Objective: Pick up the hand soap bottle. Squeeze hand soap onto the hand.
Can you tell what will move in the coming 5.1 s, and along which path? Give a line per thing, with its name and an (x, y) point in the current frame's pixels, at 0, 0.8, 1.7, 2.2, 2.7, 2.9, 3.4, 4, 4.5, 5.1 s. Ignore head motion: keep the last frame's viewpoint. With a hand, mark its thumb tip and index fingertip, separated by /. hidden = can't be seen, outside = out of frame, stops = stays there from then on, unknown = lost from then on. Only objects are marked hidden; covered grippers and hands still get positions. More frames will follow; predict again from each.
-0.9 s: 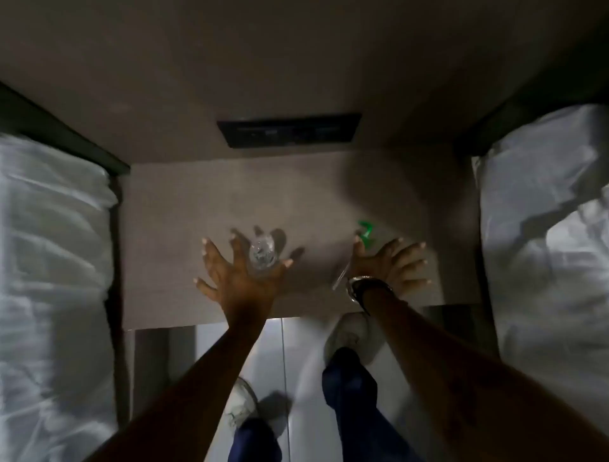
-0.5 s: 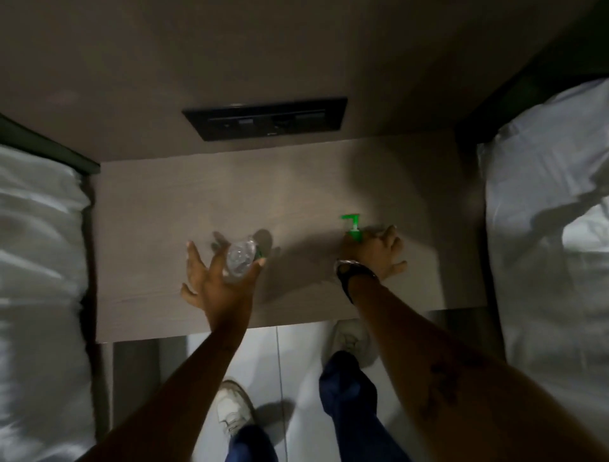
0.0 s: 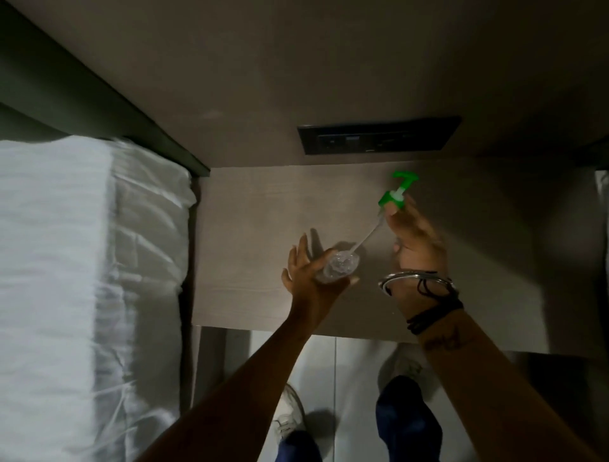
small clear soap bottle: (339, 265) (327, 273) (330, 272) (334, 271) (332, 268) (333, 268) (332, 267) (332, 265) (329, 268) (333, 264)
green pump cap with tube: (393, 197) (334, 265) (344, 264) (343, 266) (338, 254) (346, 256) (348, 260) (344, 257) (340, 258) (345, 255)
right hand: (388, 205)/(400, 192) (330, 276)/(345, 238) (331, 274)/(337, 255) (326, 279)/(340, 252) (327, 271)/(339, 235) (323, 277)/(355, 230) (333, 271)/(343, 239) (335, 267)/(347, 247) (329, 267)/(340, 249) (322, 271)/(339, 227)

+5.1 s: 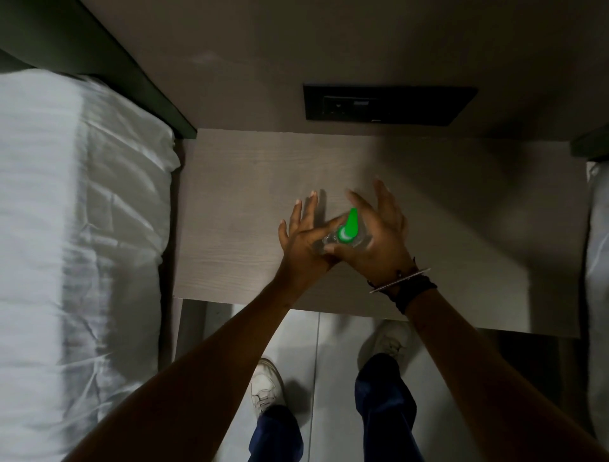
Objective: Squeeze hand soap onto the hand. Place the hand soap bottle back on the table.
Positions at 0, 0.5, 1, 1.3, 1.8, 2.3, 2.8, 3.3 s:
left hand: (350, 252)/(343, 218) (351, 248)/(343, 218) (354, 250)/(346, 217) (354, 250)/(347, 217) (352, 248)/(347, 221) (352, 248)/(346, 220) (352, 245)/(349, 219) (351, 246)/(343, 234)
right hand: (325, 243)/(344, 198) (331, 242)/(344, 218) (332, 243)/(354, 211) (337, 241)/(360, 200) (336, 237)/(349, 221) (342, 236)/(346, 221) (336, 233)/(359, 227) (341, 240)/(349, 224)

